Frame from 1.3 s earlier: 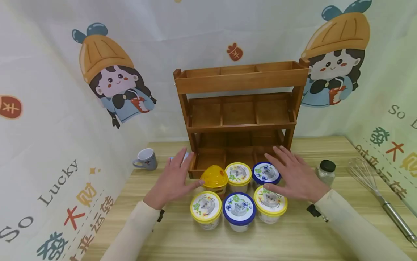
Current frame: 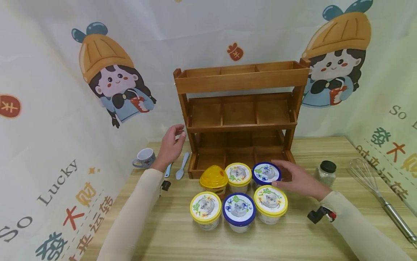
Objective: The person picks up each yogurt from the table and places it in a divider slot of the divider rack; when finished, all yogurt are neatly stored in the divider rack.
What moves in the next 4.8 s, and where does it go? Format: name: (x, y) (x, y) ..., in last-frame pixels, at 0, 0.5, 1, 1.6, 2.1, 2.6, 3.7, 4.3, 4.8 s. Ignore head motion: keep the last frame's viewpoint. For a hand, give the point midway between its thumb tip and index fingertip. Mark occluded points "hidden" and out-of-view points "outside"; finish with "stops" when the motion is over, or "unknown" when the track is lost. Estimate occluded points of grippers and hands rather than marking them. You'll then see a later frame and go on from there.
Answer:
yogurt cup with blue-rimmed lid: (267, 175) (267, 176) (267, 176) (267, 174) (270, 167) (273, 149) (276, 110) (277, 105) (274, 127)
left hand: (182, 129) (180, 118) (182, 115) stops
right hand: (262, 170) (261, 170) (262, 170) (263, 168) (267, 159) (272, 143) (273, 106) (274, 103) (272, 125)

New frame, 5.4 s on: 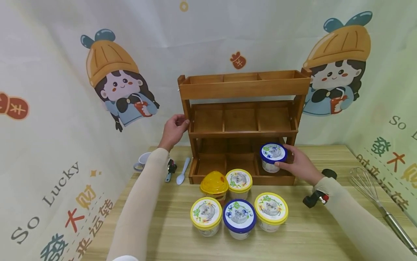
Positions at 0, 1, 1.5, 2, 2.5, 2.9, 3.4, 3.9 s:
yogurt cup with blue-rimmed lid: (273, 157) (272, 163) (269, 164) stops
yogurt cup with yellow-rimmed lid: (271, 212) (271, 212) (271, 212) (271, 212) (271, 212) (271, 212) (274, 207) (277, 190)
right hand: (269, 152) (271, 156) (270, 162) (264, 178) (264, 193) (265, 199) (268, 196) (271, 181)

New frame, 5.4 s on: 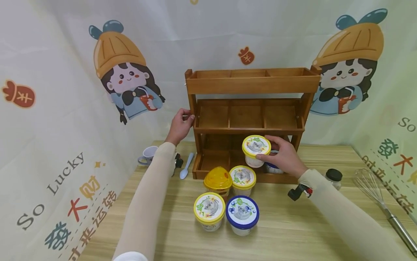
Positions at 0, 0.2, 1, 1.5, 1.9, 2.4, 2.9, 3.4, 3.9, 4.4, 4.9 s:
yogurt cup with yellow-rimmed lid: (256, 150) (253, 150) (241, 154) (243, 157) (245, 158) stops
yogurt cup with blue-rimmed lid: (242, 215) (242, 215) (242, 215) (242, 215) (242, 215) (242, 215) (242, 215) (242, 215) (242, 215) (242, 215) (248, 200)
right hand: (253, 145) (250, 145) (239, 150) (240, 153) (242, 154) (245, 161) (248, 171) (248, 183) (242, 200) (238, 203) (244, 189)

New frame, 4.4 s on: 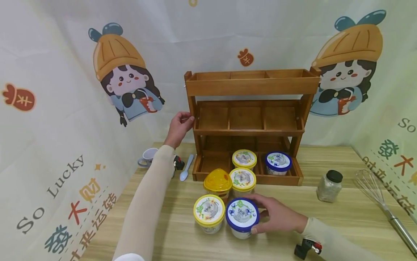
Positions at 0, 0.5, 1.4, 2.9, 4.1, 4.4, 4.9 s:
yogurt cup with blue-rimmed lid: (242, 217) (248, 201) (243, 167) hidden (215, 160) stops
right hand: (239, 205) (244, 191) (239, 159) unknown

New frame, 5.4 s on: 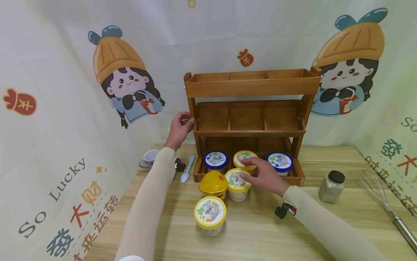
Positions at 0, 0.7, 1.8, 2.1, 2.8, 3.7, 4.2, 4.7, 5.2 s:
yogurt cup with yellow-rimmed lid: (238, 184) (238, 184) (243, 180) (250, 172) (266, 147) (281, 111) (281, 113) stops
right hand: (233, 167) (237, 176) (238, 173) (245, 165) (262, 142) (276, 109) (275, 114) (276, 118) (284, 123)

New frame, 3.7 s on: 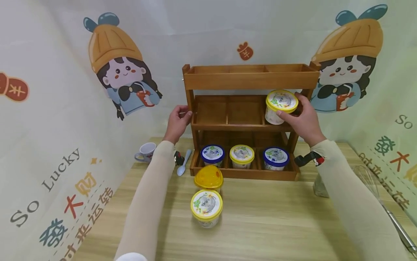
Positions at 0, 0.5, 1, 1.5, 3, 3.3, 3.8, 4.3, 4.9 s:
yogurt cup with triangular yellow lid: (208, 179) (208, 179) (208, 179) (208, 179) (208, 179) (208, 179) (209, 179) (210, 178) (217, 168)
right hand: (275, 104) (274, 109) (274, 114) (282, 119) (236, 161) (223, 163) (209, 168) (209, 170) (215, 161)

